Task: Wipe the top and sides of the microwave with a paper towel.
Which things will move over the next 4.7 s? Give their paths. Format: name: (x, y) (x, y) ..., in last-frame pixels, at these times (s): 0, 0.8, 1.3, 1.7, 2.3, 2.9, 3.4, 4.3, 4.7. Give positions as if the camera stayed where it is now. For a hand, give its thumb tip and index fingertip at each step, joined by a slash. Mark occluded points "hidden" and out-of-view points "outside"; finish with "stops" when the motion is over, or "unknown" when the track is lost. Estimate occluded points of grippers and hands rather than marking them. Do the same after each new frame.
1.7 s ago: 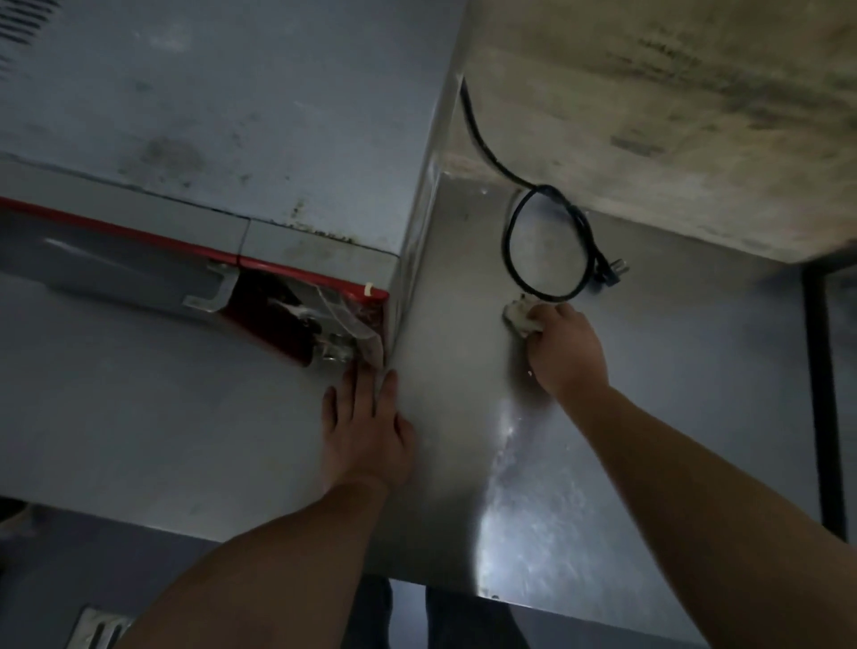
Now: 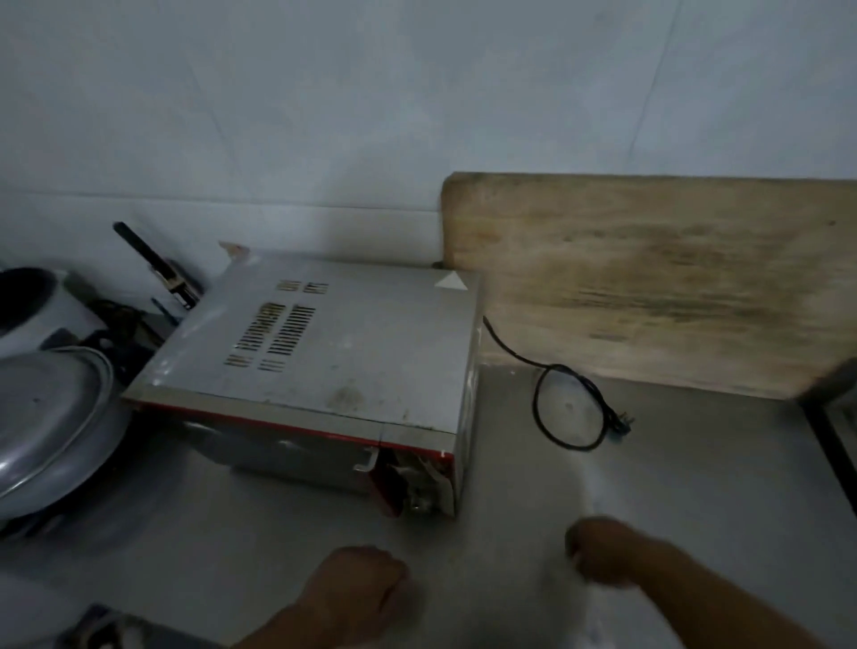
crumpled white paper towel: (573, 554) (368, 331) (328, 354) (370, 269) (318, 382) (389, 262) (315, 368) (334, 362) (368, 286)
left hand: (391, 613)/(386, 612) (306, 338)/(311, 305) (306, 328)/(315, 298) (306, 325)/(314, 295) (304, 323)/(307, 290) stops
right hand: (598, 541)/(579, 522) (359, 370)/(364, 338) (298, 381)/(329, 353) (357, 284)/(371, 266) (287, 443)/(311, 411) (371, 278)/(390, 261) (282, 409)/(318, 374) (303, 417)/(328, 377) (350, 311)/(367, 283)

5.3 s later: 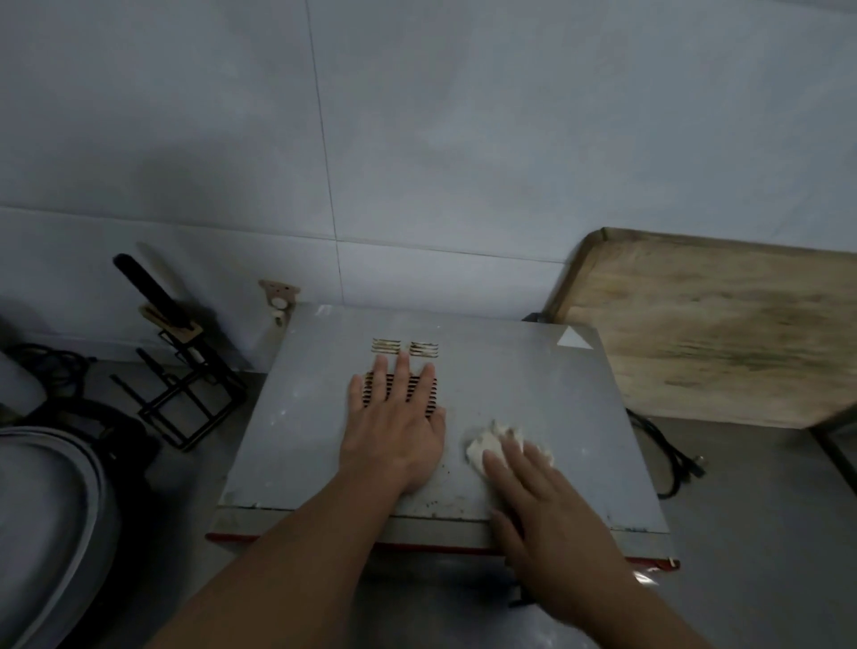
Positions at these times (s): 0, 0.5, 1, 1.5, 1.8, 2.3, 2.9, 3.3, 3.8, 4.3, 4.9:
crumpled white paper towel: (502, 447) (481, 341) (492, 437) (535, 385) (542, 345) (555, 465) (567, 335) (558, 451) (532, 320) (521, 455) (570, 320)
right hand: (492, 518)/(488, 459) (474, 366)/(471, 333) (484, 496)/(478, 442) (526, 415)/(524, 371) (532, 370)/(533, 339) (543, 498)/(533, 444) (549, 360)/(554, 328) (549, 511)/(551, 481) (525, 332)/(528, 310) (514, 508)/(513, 454) (560, 336)/(564, 317)

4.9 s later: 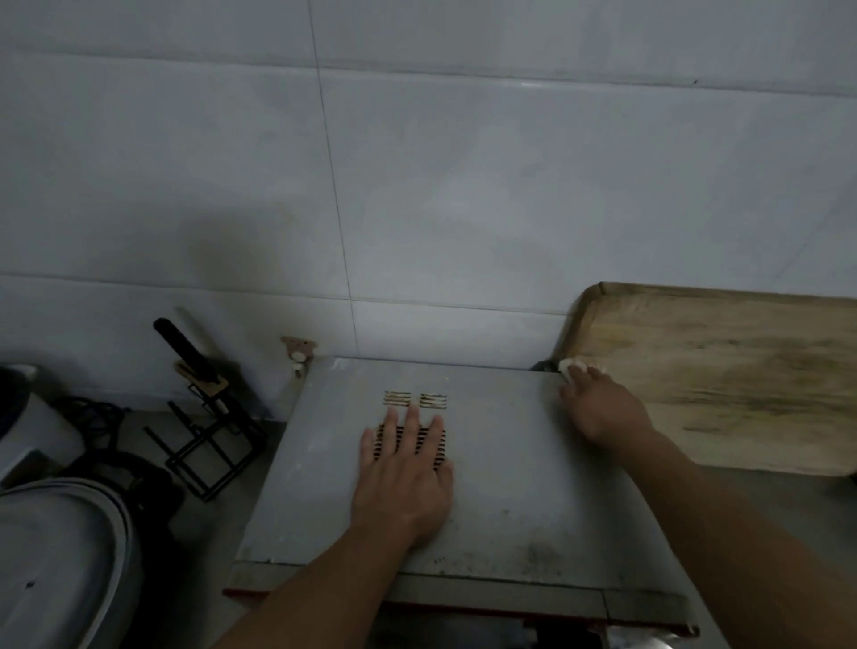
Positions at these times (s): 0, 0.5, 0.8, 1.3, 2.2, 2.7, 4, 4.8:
crumpled white paper towel: (576, 368) (618, 523) (608, 482) (591, 408) (513, 428) (510, 546) (448, 410) (446, 464)
left hand: (446, 452)/(435, 406) (448, 452)/(436, 406) (447, 453)/(436, 407) (449, 454)/(437, 409) (448, 454)/(436, 410) (443, 465)/(435, 415) (422, 449)/(413, 405) (418, 450)/(411, 406)
right hand: (566, 385)/(571, 364) (610, 576)/(605, 519) (603, 522)/(594, 472) (577, 438)/(584, 402) (501, 460)/(505, 420) (504, 624)/(502, 536) (444, 446)/(442, 407) (437, 499)/(442, 455)

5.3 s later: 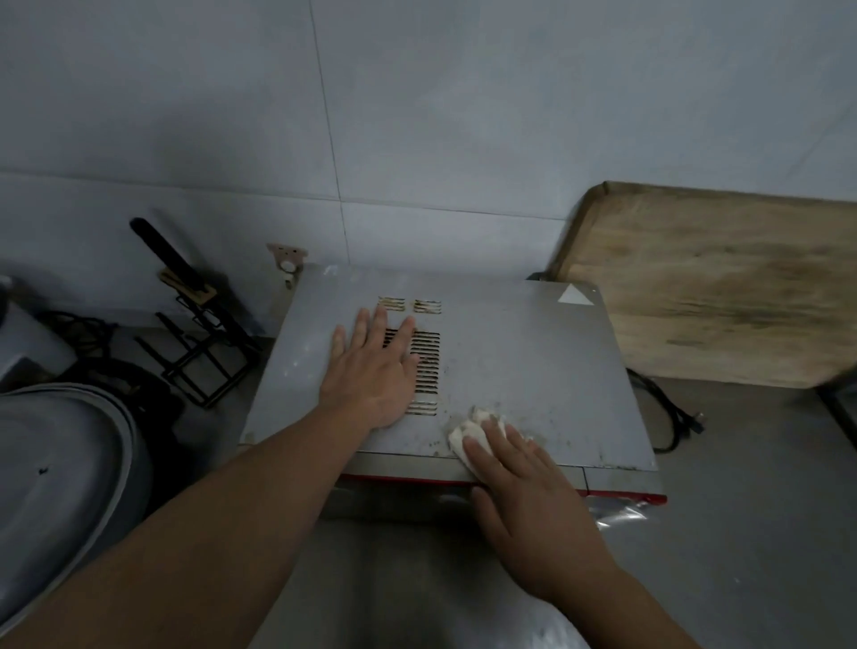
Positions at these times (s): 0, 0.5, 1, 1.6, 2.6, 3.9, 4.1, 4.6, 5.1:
crumpled white paper towel: (479, 436) (545, 401) (454, 418) (391, 419) (269, 390) (259, 396) (244, 383) (292, 265) (247, 334)
left hand: (414, 346)/(409, 308) (414, 348)/(409, 311) (408, 357)/(408, 316) (336, 322)/(345, 332) (263, 349)/(280, 335) (252, 516)/(244, 483) stops
right hand: (476, 486)/(464, 427) (540, 441)/(538, 392) (413, 461)/(452, 414) (363, 461)/(390, 407) (245, 459)/(259, 385) (221, 471)/(258, 418) (210, 445)/(241, 396) (277, 295)/(294, 276) (226, 371)/(252, 333)

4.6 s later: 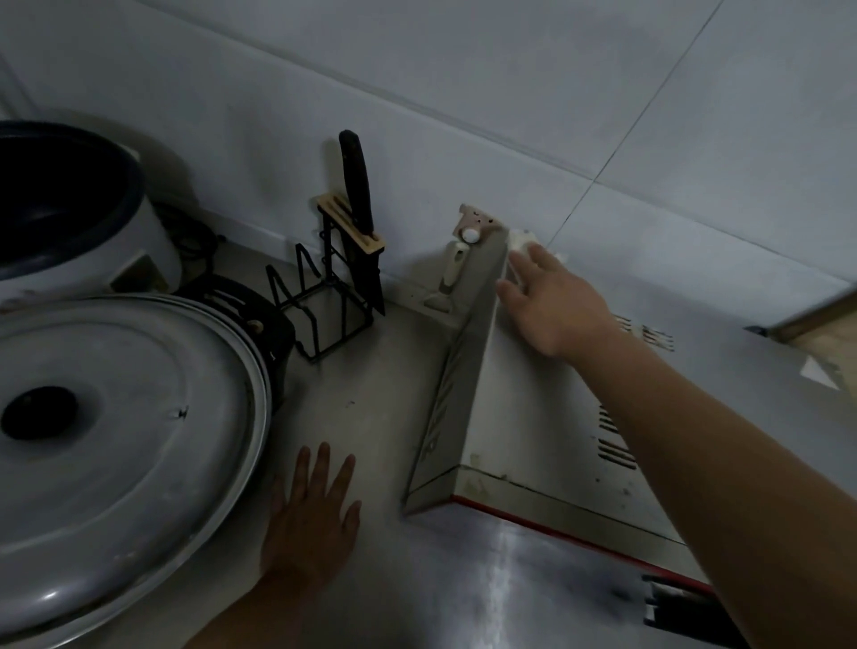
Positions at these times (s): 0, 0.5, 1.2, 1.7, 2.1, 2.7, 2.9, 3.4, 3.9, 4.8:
crumpled white paper towel: (525, 246) (497, 328) (538, 297) (545, 244) (496, 272) (486, 241) (467, 289) (403, 452) hidden hidden
right hand: (502, 278)/(509, 257) (479, 374)/(483, 323) (510, 354)/(523, 305) (533, 255)/(541, 246) (464, 347)/(478, 279) (463, 262)/(478, 273) (452, 262)/(491, 276) (379, 505)/(429, 487) (438, 294)/(458, 285) (437, 317)/(456, 303)

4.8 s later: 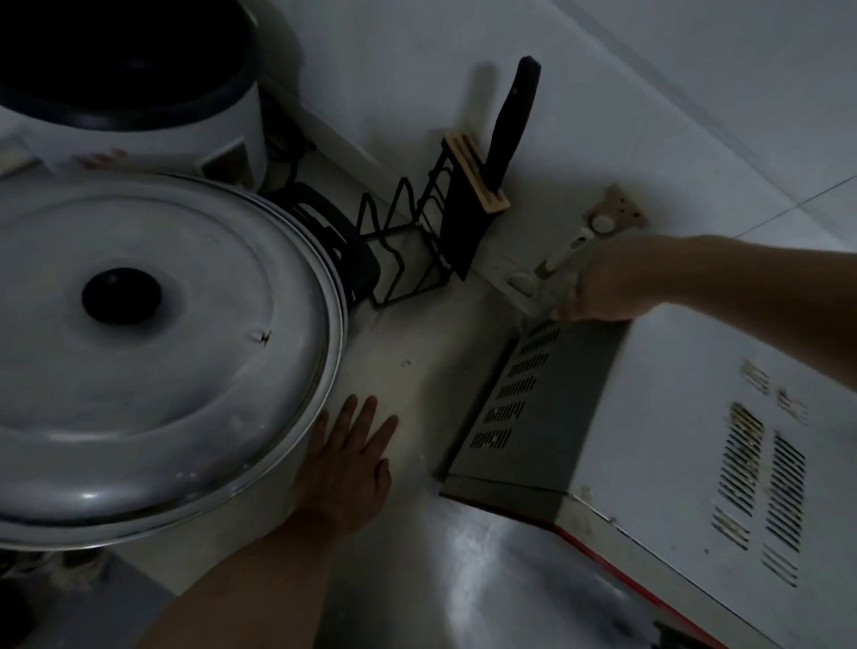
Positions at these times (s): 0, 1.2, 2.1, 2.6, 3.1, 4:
crumpled white paper towel: hidden (768, 571) outside outside outside outside
left hand: (381, 467)/(387, 420) (716, 435)/(790, 382) (805, 638)/(853, 593) (789, 648)/(846, 625) (783, 642)/(843, 621) outside/(849, 636)
right hand: (550, 309)/(567, 298) outside/(753, 589) outside (690, 648)/outside outside outside

